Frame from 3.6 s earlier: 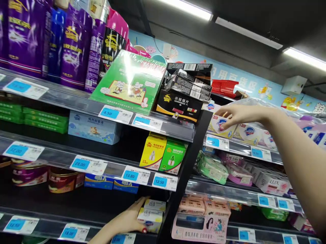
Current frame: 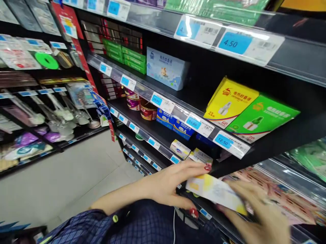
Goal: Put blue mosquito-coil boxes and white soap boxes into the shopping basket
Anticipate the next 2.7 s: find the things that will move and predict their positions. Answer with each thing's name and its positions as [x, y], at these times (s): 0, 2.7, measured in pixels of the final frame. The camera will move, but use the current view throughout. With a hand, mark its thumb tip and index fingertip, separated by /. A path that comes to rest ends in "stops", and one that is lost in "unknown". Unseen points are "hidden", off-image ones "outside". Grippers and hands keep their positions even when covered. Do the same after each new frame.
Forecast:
left hand: [197, 215]/[212, 173] [193, 221]/[208, 170]
right hand: [223, 202]/[225, 183] [224, 192]/[225, 178]

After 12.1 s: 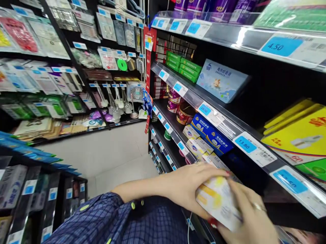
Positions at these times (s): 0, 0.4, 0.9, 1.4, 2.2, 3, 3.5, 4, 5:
white and yellow soap box: hidden [228, 188] [228, 188] [228, 188] [240, 188] [219, 208] outside outside outside
white and yellow soap box: [219, 202] [175, 130] [185, 132] [182, 124] [188, 132] stops
bunch of white and yellow soap boxes: hidden hidden hidden hidden hidden [230, 187] [230, 187] [237, 187] outside
left hand: [213, 235]/[230, 174] [172, 140]/[176, 122] [181, 135]/[187, 128] [181, 127]/[183, 122] [226, 191]/[250, 179] [215, 213]/[228, 205] [218, 187]/[230, 179] [230, 189]/[242, 180] outside
right hand: [210, 202]/[217, 174] [218, 193]/[222, 174] [224, 216]/[225, 201] [221, 222]/[221, 209] outside outside/[235, 243] outside outside outside

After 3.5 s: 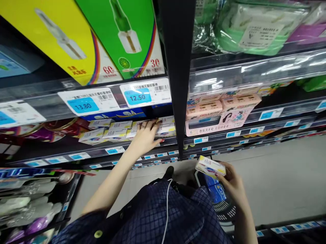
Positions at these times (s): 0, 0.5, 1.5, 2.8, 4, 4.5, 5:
white and yellow soap box: [211, 167] [221, 170] [211, 197] [227, 182] hidden hidden hidden
bunch of white and yellow soap boxes: [166, 127] [166, 123] [196, 182] [226, 165] hidden hidden hidden
left hand: [161, 138]/[160, 123] [164, 130]/[166, 114] [200, 177]/[200, 167] [217, 152]/[218, 158] [208, 164]/[206, 158] [168, 171]/[168, 172] [144, 135]/[146, 121]
right hand: [216, 172]/[218, 164] [226, 175]/[229, 165] [223, 193]/[215, 180] [231, 187]/[236, 164] [205, 145]/[207, 145] [214, 152]/[214, 146] [196, 180]/[190, 176]

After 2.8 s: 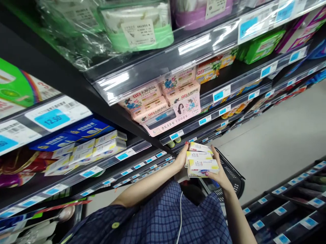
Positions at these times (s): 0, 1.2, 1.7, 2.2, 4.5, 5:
left hand: [189, 142]/[194, 147] [194, 155]/[192, 149] [148, 175]/[150, 176] [112, 147]/[110, 134] [145, 181]/[149, 182] [98, 183]/[97, 179]
right hand: [204, 171]/[210, 147] [191, 137]/[193, 137] [199, 141]/[199, 136] [185, 173]/[179, 171] [203, 134]/[203, 132] [200, 135]/[203, 132]

